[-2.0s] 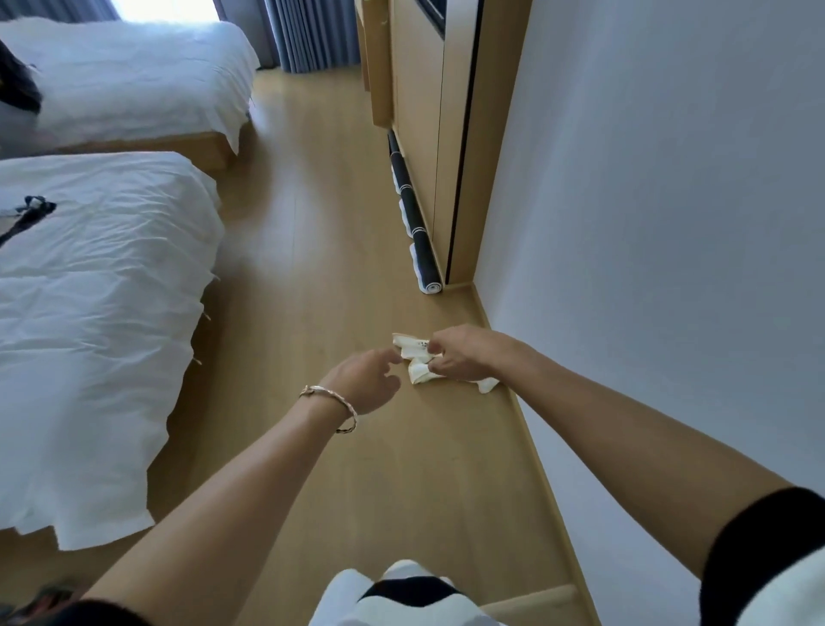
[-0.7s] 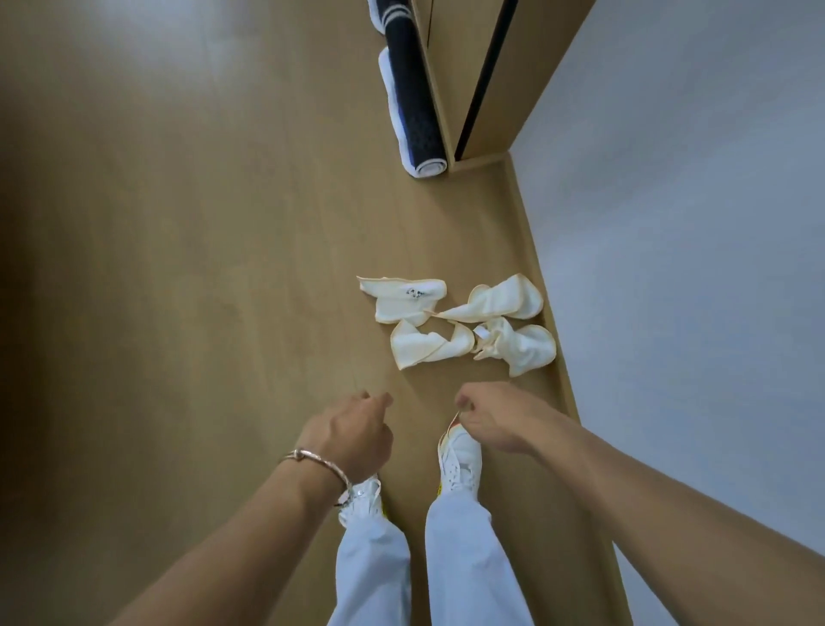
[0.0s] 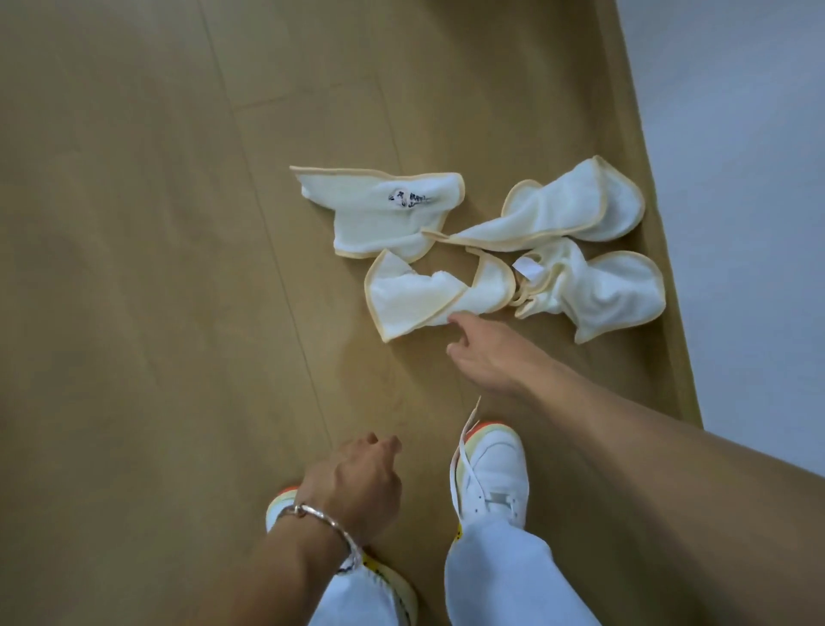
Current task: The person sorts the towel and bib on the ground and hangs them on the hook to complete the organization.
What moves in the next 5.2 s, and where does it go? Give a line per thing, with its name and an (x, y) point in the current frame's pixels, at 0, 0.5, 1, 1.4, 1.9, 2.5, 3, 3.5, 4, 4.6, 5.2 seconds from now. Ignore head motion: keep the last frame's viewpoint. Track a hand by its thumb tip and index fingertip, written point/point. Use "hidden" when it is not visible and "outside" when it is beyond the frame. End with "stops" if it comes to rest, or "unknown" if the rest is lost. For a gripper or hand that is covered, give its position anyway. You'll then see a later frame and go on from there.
cream towel with yellow trim: (432, 294) (414, 288) hidden hidden hidden hidden hidden hidden hidden hidden hidden
left hand: (393, 460)/(405, 431) (341, 433)/(358, 404) unknown
right hand: (453, 341)/(446, 311) (425, 291)/(435, 301) unknown

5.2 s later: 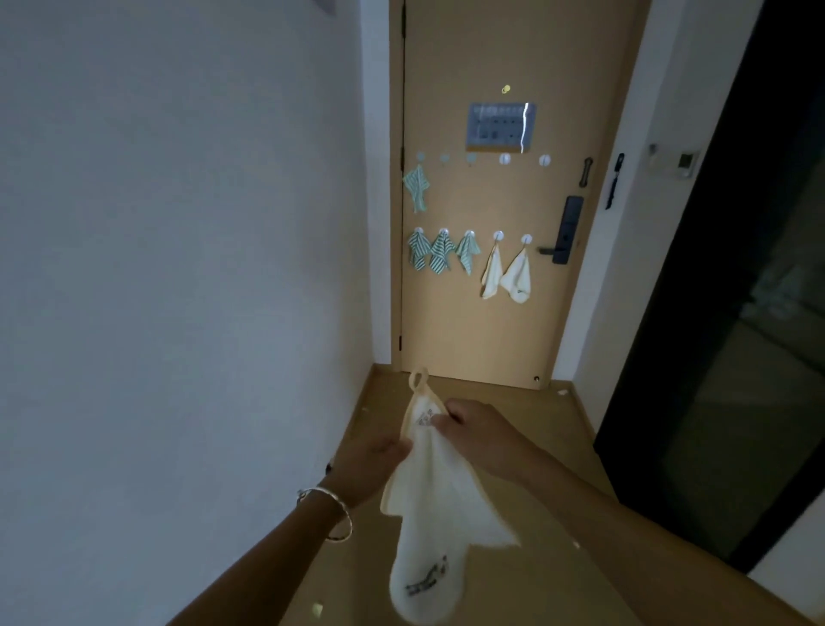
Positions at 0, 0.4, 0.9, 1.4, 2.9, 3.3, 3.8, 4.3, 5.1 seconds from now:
cream towel with yellow trim: (436, 510) (461, 396) (471, 354) (471, 299) (441, 238) (433, 236) (436, 231) (435, 235) (431, 225)
left hand: (410, 437)/(410, 463) (443, 310)/(438, 326) (474, 266)/(472, 278) (481, 226)/(481, 235) (448, 184)/(448, 191) (440, 177)/(439, 186) (439, 175)/(437, 184) (440, 182)/(440, 188) (432, 220)/(434, 222)
right hand: (434, 413)/(444, 435) (471, 306)/(480, 325) (488, 266)/(493, 280) (489, 225)/(495, 235) (451, 181)/(453, 188) (439, 177)/(441, 183) (439, 172)/(442, 178) (440, 181)/(440, 187) (433, 220)/(433, 224)

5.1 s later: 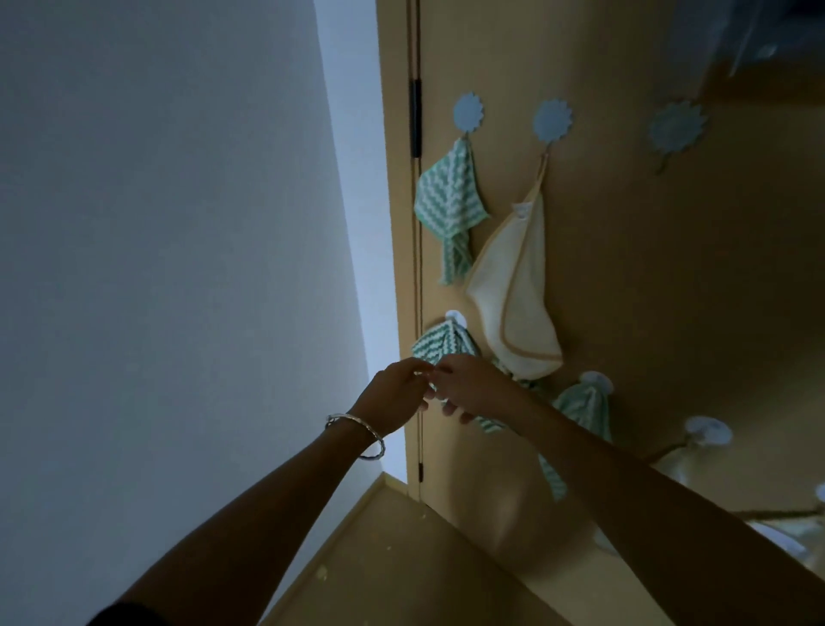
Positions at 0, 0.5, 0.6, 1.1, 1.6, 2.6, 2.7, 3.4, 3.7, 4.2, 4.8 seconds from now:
left hand: (421, 376)/(435, 375) outside outside unknown
right hand: (433, 372)/(427, 384) outside outside unknown

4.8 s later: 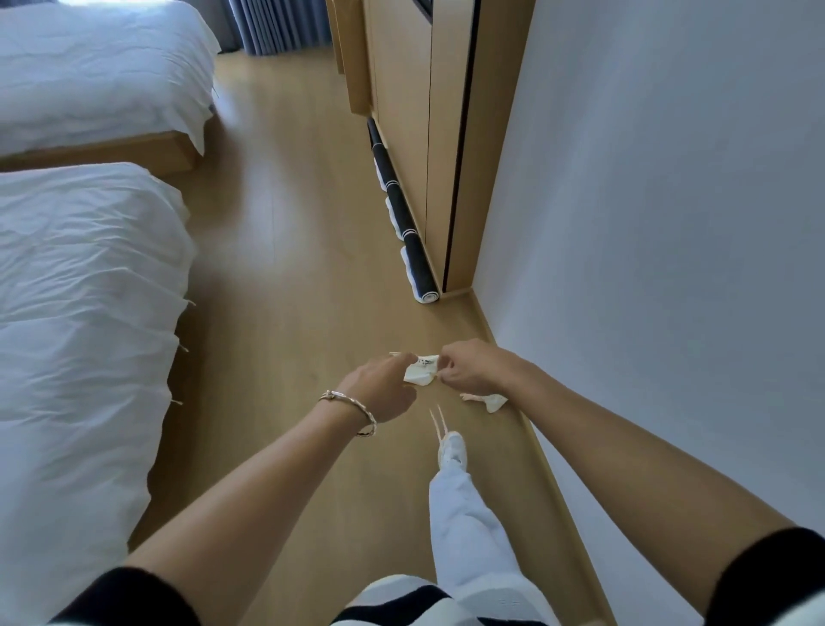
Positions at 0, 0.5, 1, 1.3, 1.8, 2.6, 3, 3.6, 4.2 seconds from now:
cream towel with yellow trim: (487, 401) (487, 401) (487, 401) (487, 401) (487, 401) (479, 339) (513, 230) (549, 191) (679, 345)
left hand: (412, 382)/(417, 350) (445, 322)/(449, 309) (437, 349)/(442, 347) (437, 378)/(443, 376) (438, 401)/(444, 397) (458, 323)/(461, 320) (508, 203)/(507, 227) (580, 112)/(581, 133) (778, 252)/(698, 269)
right hand: (443, 368)/(442, 372) (452, 307)/(449, 316) (447, 343)/(441, 346) (448, 377)/(445, 379) (461, 396)/(464, 389) (486, 328)/(485, 327) (511, 208)/(510, 198) (595, 118)/(609, 137) (781, 298)/(765, 314)

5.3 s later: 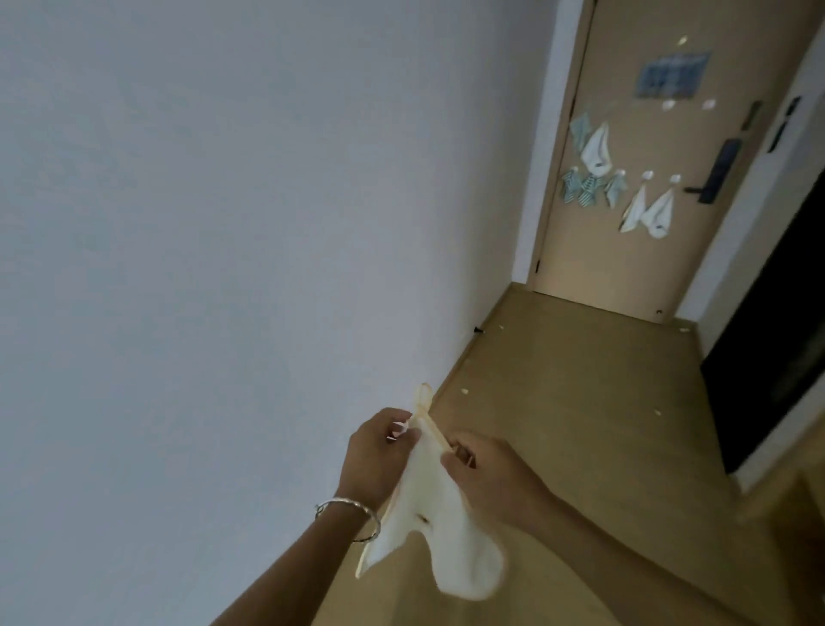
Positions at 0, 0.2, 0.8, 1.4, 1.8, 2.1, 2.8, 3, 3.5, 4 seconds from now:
cream towel with yellow trim: (432, 510) (484, 450) (553, 329) (619, 271) (642, 253) (660, 242) (677, 220) (683, 205) (664, 194) (657, 169)
left hand: (413, 430)/(418, 424) (478, 375)/(477, 376) (545, 287)/(537, 257) (621, 242)/(618, 247) (637, 225)/(633, 229) (650, 211)/(649, 219) (674, 192)/(670, 200) (676, 181)/(674, 187) (663, 168)/(659, 176) (656, 149)/(654, 155)
right hand: (446, 454)/(451, 472) (490, 387)/(488, 399) (564, 283)/(569, 293) (628, 249)/(634, 256) (659, 226)/(668, 232) (669, 211)/(674, 218) (687, 194)/(688, 203) (689, 181)/(694, 187) (671, 173)/(678, 175) (665, 152)/(668, 154)

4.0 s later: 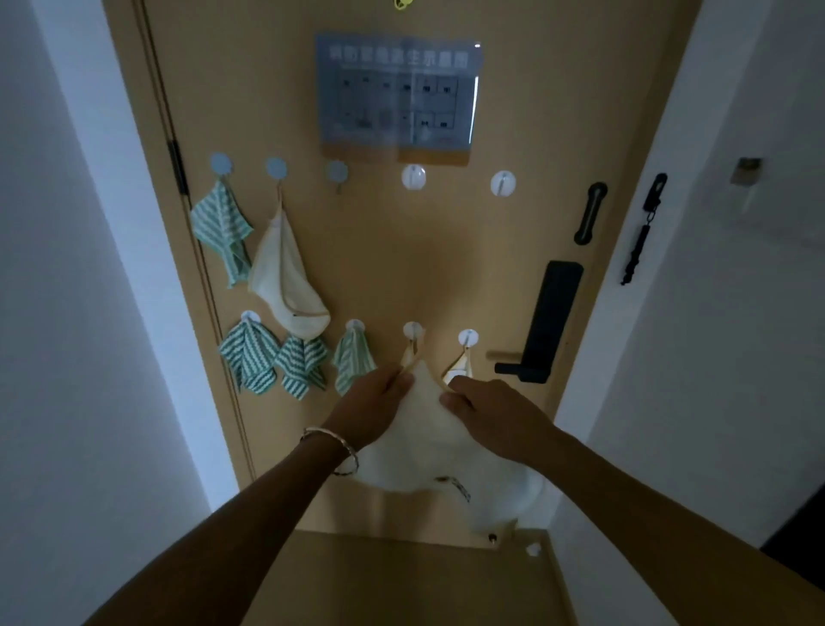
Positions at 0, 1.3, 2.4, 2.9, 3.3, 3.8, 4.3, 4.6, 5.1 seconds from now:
cream towel with yellow trim: (432, 449) (363, 282) (359, 306) (345, 285) (342, 286) (342, 286) hidden hidden hidden
left hand: (411, 371)/(409, 392) (342, 212)/(349, 224) (342, 248)/(346, 256) (348, 318)/(354, 322) (348, 347)/(354, 351) (200, 463)/(215, 457) unknown
right hand: (442, 392)/(458, 413) (351, 216)/(354, 227) (347, 243)/(349, 252) (362, 302)/(367, 311) (354, 345)/(360, 355) (211, 451)/(230, 459) unknown

